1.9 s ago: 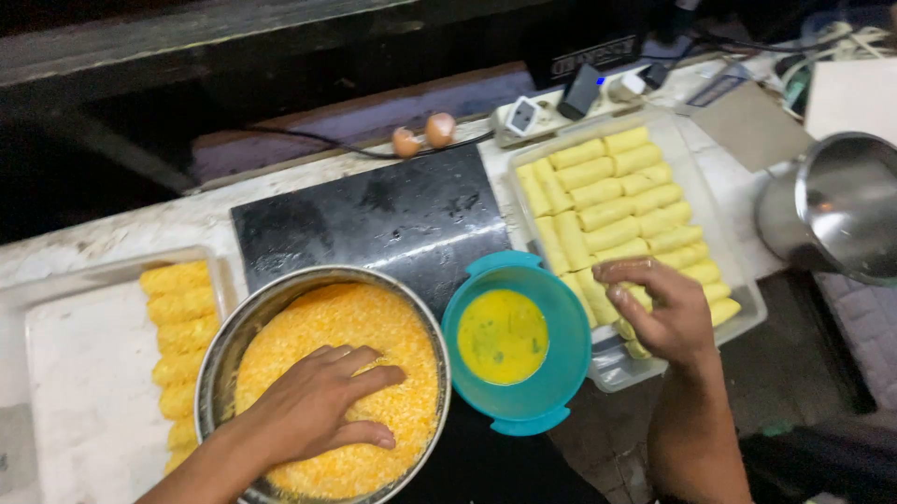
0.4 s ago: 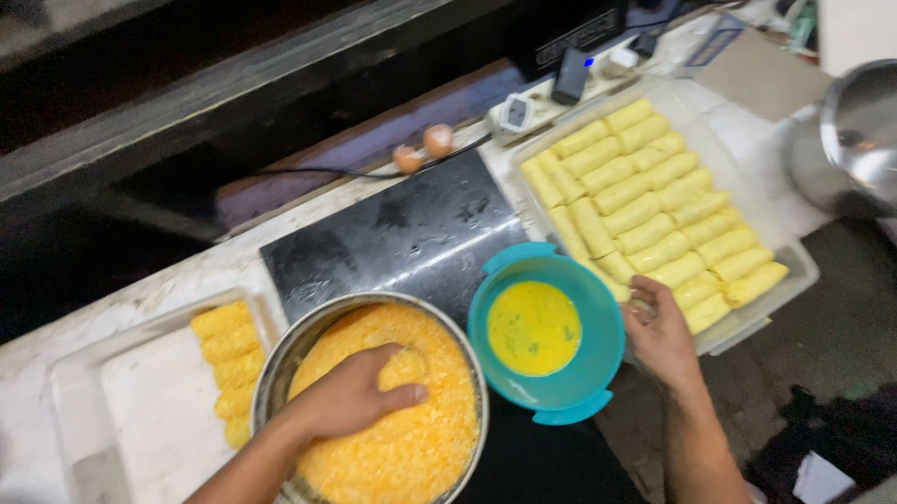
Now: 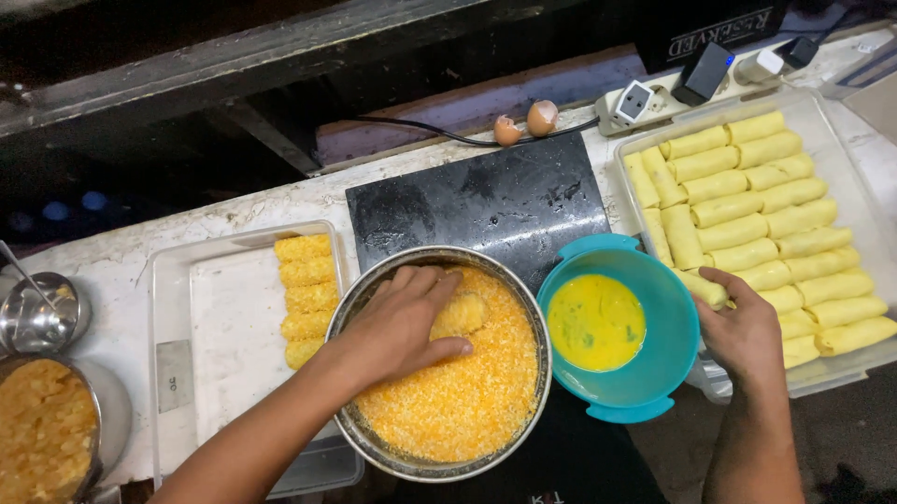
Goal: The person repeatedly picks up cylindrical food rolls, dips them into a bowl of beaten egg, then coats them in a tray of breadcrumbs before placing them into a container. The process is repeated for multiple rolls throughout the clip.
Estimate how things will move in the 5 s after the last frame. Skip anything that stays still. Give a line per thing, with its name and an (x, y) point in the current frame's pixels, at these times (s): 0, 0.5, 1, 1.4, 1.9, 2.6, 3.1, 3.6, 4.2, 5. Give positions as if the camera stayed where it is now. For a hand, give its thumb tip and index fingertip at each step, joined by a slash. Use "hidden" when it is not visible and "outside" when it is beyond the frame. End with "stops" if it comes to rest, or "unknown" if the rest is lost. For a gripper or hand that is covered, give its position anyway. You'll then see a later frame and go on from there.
cylindrical food roll: (455, 316) (443, 311) (317, 429) (321, 458) (325, 434) stops
cylindrical food roll: (699, 290) (788, 283) (606, 312) (605, 314) (599, 319) (593, 306) (629, 330) (621, 318) (506, 349) hidden
left hand: (469, 351)/(460, 275) (444, 338)/(434, 280) (302, 461)/(298, 440) (338, 477)/(268, 424) (342, 442)/(277, 405) (270, 422)/(196, 396) (389, 374)/(360, 337) (438, 319)/(430, 269) (457, 290)/(455, 273) (472, 409)/(501, 352)
right hand: (687, 296)/(699, 277) (835, 285)/(812, 284) (600, 328)/(611, 294) (589, 332)/(617, 298) (595, 340)/(604, 305) (617, 325)/(602, 290) (650, 350)/(611, 308) (607, 349)/(588, 326) (522, 366)/(514, 359) (738, 356)/(730, 348)

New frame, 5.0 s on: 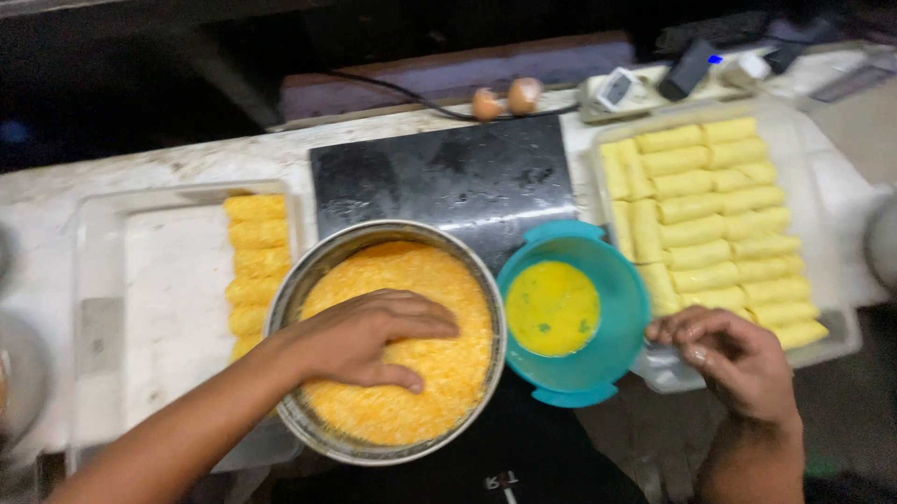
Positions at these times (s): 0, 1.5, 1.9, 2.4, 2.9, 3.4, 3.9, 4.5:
cylindrical food roll: hidden (227, 350) (268, 422) stops
cylindrical food roll: (659, 290) (575, 291) (570, 300) (564, 311) (547, 302) (601, 310) (598, 299) (407, 345)
left hand: (423, 390)/(459, 333) (243, 384)/(231, 335) (265, 460)/(274, 397) (280, 425)/(236, 405) (233, 371)/(193, 344) (280, 325)/(248, 303) (363, 309)/(355, 272) (434, 277)/(439, 269)
right hand: (690, 352)/(683, 344) (561, 317)/(576, 270) (552, 309)/(569, 282) (540, 326)/(535, 300) (563, 325)/(551, 282) (603, 339)/(586, 300) (593, 317)/(590, 288) (544, 383)/(538, 374)

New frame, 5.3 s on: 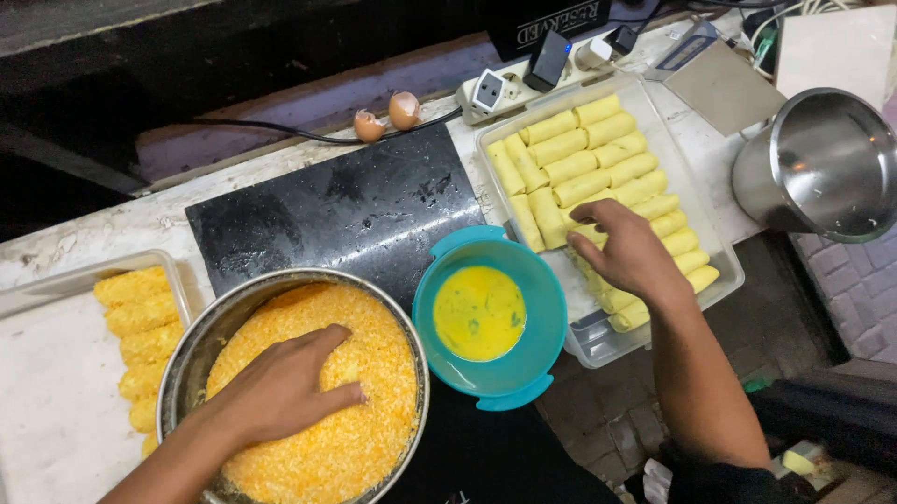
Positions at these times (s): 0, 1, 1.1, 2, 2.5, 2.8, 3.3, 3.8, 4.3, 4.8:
cylindrical food roll: (341, 367) (319, 330) (321, 327) (71, 321) (54, 314) stops
cylindrical food roll: (527, 223) (524, 223) (525, 221) (588, 208) (475, 294) (470, 315) (468, 301) (484, 315) (512, 306) (523, 300)
left hand: (364, 394)/(349, 339) (334, 361)/(326, 310) (334, 361)/(324, 309) (49, 342)/(47, 316) (86, 327)/(8, 311) (27, 319)/outside (317, 351)/(301, 318) (321, 357)/(316, 336) (318, 355)/(312, 342) (307, 351)/(301, 339)
right hand: (571, 238)/(575, 218) (543, 258)/(522, 238) (541, 258)/(522, 236) (588, 214)/(568, 225) (482, 320)/(488, 300) (488, 310)/(476, 288) (490, 318)/(463, 280) (505, 327)/(502, 319) (509, 342)/(481, 303) (509, 323)/(514, 300)

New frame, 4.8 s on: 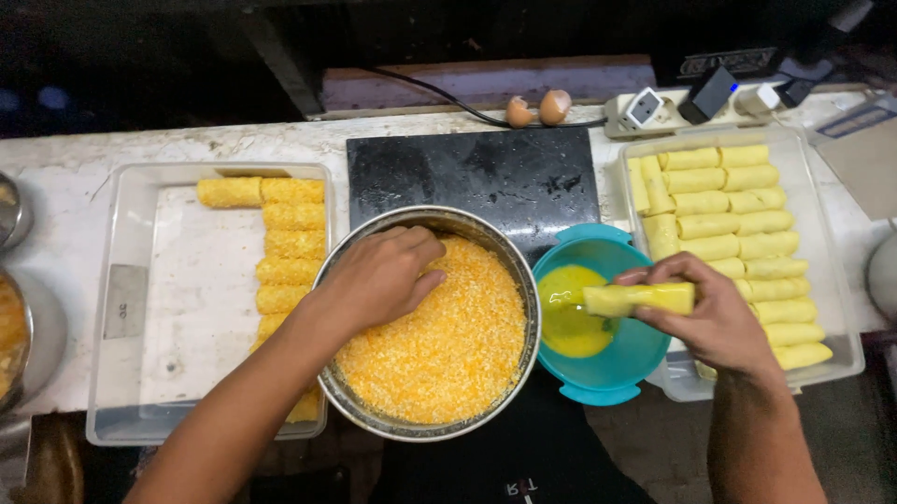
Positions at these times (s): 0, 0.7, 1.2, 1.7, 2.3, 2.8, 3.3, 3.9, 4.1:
cylindrical food roll: (638, 300) (434, 328) (447, 311) (460, 294) (447, 312) (454, 260) (323, 257) (239, 212) (230, 212)
cylindrical food roll: (662, 235) (662, 235) (662, 235) (654, 226) (656, 249) (634, 286) (572, 306) (578, 299) (573, 319)
left hand: (442, 275)/(435, 264) (482, 260)/(484, 260) (443, 355)/(466, 294) (500, 321)/(467, 288) (471, 267)/(476, 294) (455, 286)/(453, 243) (341, 286)/(332, 232) (244, 237)/(234, 192) (240, 230)/(206, 186)
right hand: (635, 309)/(646, 289) (606, 363)/(599, 362) (663, 308)/(659, 302) (643, 252)/(671, 212) (654, 253)/(670, 230) (620, 296)/(618, 258) (575, 317)/(562, 276) (563, 334)/(580, 280) (557, 327)/(572, 305)

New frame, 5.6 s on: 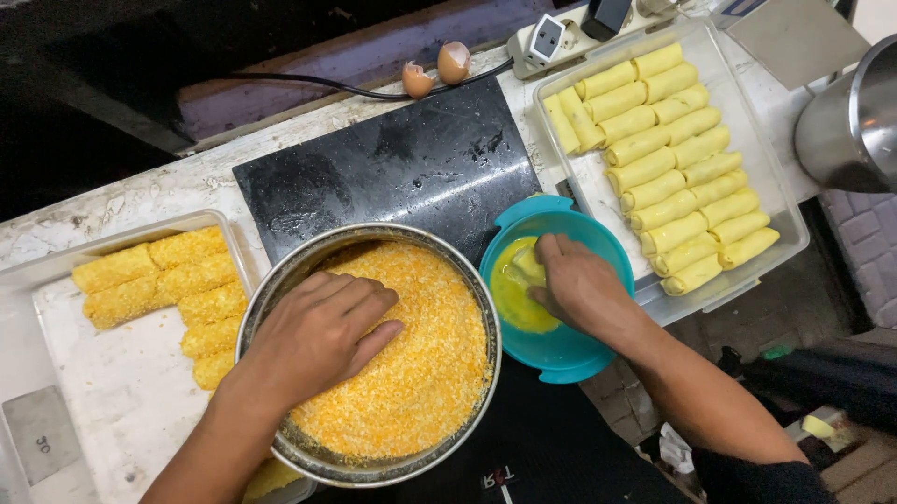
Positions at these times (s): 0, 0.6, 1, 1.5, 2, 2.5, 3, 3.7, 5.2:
cylindrical food roll: (527, 266) (515, 301) (530, 267) (510, 305) (550, 290) (564, 309) (548, 273) (575, 269) (389, 323)
left hand: (399, 325)/(398, 304) (397, 322)/(398, 306) (396, 322)/(396, 307) (397, 321)/(397, 307) (394, 324)/(390, 312) (388, 323)/(384, 313) (385, 317)/(382, 310) (378, 313)/(369, 309) (397, 407)/(323, 345)
right hand: (529, 306)/(541, 269) (518, 322)/(517, 293) (538, 309)/(544, 277) (525, 323)/(519, 294) (565, 304)/(562, 278) (573, 329)/(539, 324) (509, 311)/(507, 290) (574, 248)/(556, 237) (571, 304)/(556, 298)

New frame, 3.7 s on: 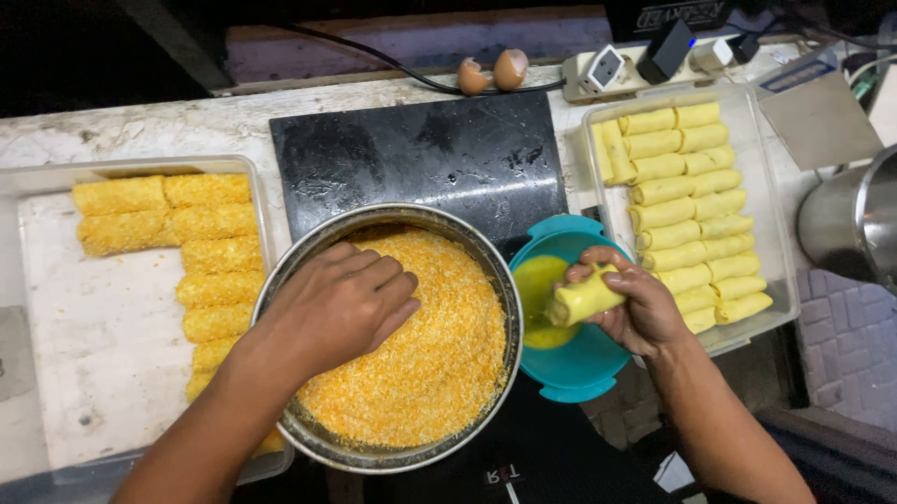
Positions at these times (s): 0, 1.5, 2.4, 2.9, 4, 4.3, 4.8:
cylindrical food roll: (586, 295) (407, 311) (412, 309) (423, 328) (402, 303) (393, 277) (392, 277)
left hand: (412, 299)/(401, 293) (399, 398)/(336, 321) (417, 385)/(382, 311) (428, 393)/(453, 300) (434, 338)/(398, 239) (407, 307)/(385, 243) (411, 303)/(385, 249)
right hand: (603, 274)/(586, 261) (598, 328)/(584, 319) (595, 330)/(582, 312) (604, 332)/(591, 315) (610, 183)/(606, 145) (597, 166)/(620, 141) (602, 175)/(608, 129)

